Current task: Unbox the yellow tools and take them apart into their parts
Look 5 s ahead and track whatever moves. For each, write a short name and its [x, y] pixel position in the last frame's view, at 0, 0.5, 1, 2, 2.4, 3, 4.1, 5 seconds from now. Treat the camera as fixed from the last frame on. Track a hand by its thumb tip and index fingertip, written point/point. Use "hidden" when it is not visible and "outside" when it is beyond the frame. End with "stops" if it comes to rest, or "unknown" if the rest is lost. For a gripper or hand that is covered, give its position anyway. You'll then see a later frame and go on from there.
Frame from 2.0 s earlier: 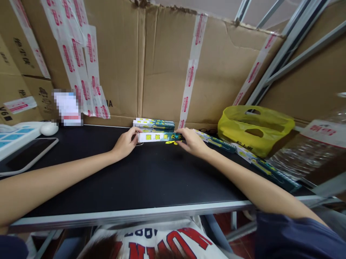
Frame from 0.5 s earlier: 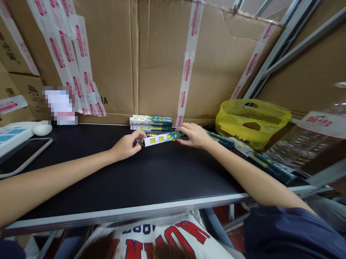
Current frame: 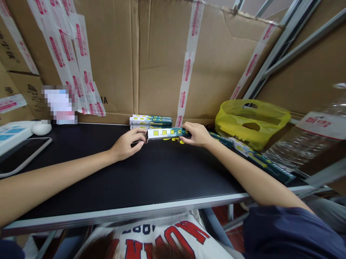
white and green tool box: [167, 133] [166, 132] [165, 137] [172, 135] [173, 136] [177, 130] [192, 130] [198, 132]
yellow syringe-like tool with clear barrel: hidden hidden hidden [152, 142] [151, 143] [154, 135] [157, 132] [158, 133]
left hand: [142, 142]/[145, 144] [142, 138]/[147, 136] [144, 143]/[148, 143] [139, 144]/[145, 146] [147, 149]/[143, 146] [144, 139]/[146, 135] stops
right hand: [180, 137]/[181, 131] [179, 137]/[180, 131] [179, 139]/[180, 132] [185, 133]/[187, 127] [184, 134]/[186, 128] [187, 130]/[190, 124] [197, 136]/[201, 130] [178, 124]/[182, 137]

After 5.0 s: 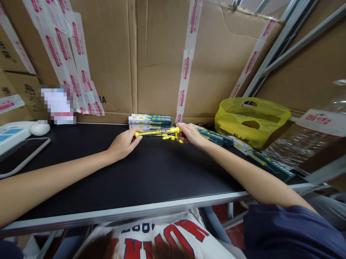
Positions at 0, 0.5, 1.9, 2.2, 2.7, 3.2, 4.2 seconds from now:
yellow syringe-like tool with clear barrel: [157, 132] [156, 136] [153, 138] [151, 137] [150, 141] stops
yellow nozzle sleeve: [172, 131] [170, 133] [166, 136] [164, 137] [164, 141] [164, 140] [163, 143]
left hand: [141, 137]/[142, 133] [142, 138]/[142, 140] [145, 142]/[144, 140] [143, 140]/[144, 137] [145, 144]/[143, 140] [144, 142]/[147, 137] [145, 145]/[143, 141]
right hand: [177, 123]/[181, 135] [175, 128]/[178, 138] [171, 133]/[173, 140] [169, 137]/[170, 140] [168, 137]/[172, 146] [167, 141]/[170, 143] [164, 146]/[168, 143]

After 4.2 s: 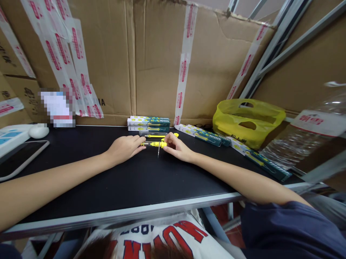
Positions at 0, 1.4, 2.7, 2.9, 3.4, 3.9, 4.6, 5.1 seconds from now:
metal wire loop: [158, 151] [158, 149] [152, 149] stops

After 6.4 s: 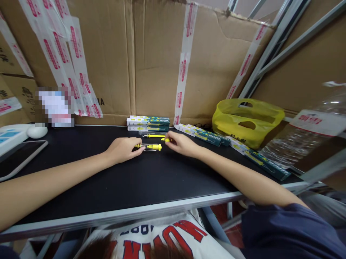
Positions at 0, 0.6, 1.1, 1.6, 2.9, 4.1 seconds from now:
yellow syringe-like tool with clear barrel: [145, 146] [145, 146] [145, 146] [145, 147] [139, 145] [136, 146]
small yellow end cap: [168, 140] [182, 137] hidden hidden hidden hidden
left hand: [143, 147]/[138, 148] [143, 148]/[139, 148] [143, 148]/[139, 147] [144, 149]/[141, 147] [143, 148]/[148, 141] [144, 149]/[152, 140]
right hand: [167, 143]/[167, 142] [183, 140]/[182, 138] [169, 137]/[173, 140] [159, 152]/[161, 149] [154, 155]/[150, 153] [158, 157]/[160, 159]

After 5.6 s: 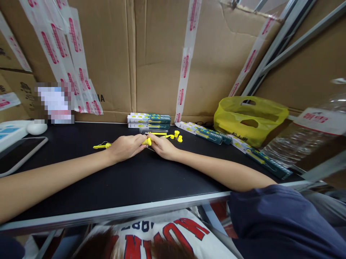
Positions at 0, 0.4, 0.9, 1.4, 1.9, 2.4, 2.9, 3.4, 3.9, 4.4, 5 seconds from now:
yellow syringe-like tool with clear barrel: [130, 145] [129, 145] [131, 147] [131, 152] [133, 152] [134, 151] [135, 149] [136, 147] [134, 146] stops
metal wire loop: [149, 146] [149, 147] [140, 138] [131, 131] [129, 132] [129, 138] stops
yellow nozzle sleeve: [147, 142] [147, 142] [149, 150] [150, 154] [155, 154] [155, 152] [155, 150] [156, 148] [161, 143] [163, 142] [163, 138]
left hand: [144, 145]/[144, 142] [145, 146]/[143, 142] [147, 152]/[147, 148] [148, 157]/[149, 154] [150, 157]/[158, 151] [146, 154]/[148, 151] [148, 151]/[150, 149] [147, 149]/[149, 147] [145, 147]/[146, 145] [140, 146]/[146, 138] [143, 146]/[148, 140]
right hand: [149, 142]/[148, 144] [149, 143]/[148, 144] [152, 145]/[150, 145] [136, 131]/[130, 131] [131, 130]/[127, 132] [137, 125]/[134, 133] [154, 155]/[155, 147] [157, 153]/[159, 148] [162, 147]/[164, 141] [162, 144]/[163, 141] [162, 140]/[165, 137]

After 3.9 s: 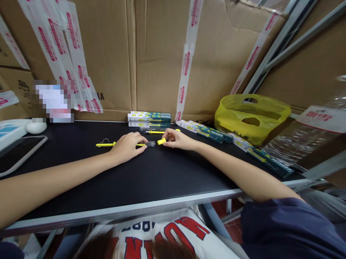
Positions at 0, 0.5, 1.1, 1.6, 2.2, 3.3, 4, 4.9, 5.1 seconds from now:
yellow syringe-like tool with clear barrel: [135, 145] [135, 143] [135, 143] [130, 143] [130, 143] [136, 143] [139, 146] [149, 141] [150, 141]
yellow nozzle sleeve: [162, 142] [164, 141] [164, 137] [169, 130] [182, 132] hidden [180, 132] hidden hidden
left hand: [146, 146]/[146, 144] [141, 145]/[147, 137] [144, 145]/[149, 139] [164, 143]/[163, 140] [162, 144]/[165, 143] [137, 144]/[137, 141] [143, 149]/[144, 145] [141, 145]/[139, 144] [140, 145]/[143, 142]
right hand: [163, 146]/[165, 140] [163, 143]/[164, 140] [164, 138]/[166, 136] [168, 133]/[170, 130] [184, 134]/[181, 130] [172, 140]/[172, 139] [158, 148]/[157, 145] [168, 141]/[167, 137] [168, 141]/[167, 137]

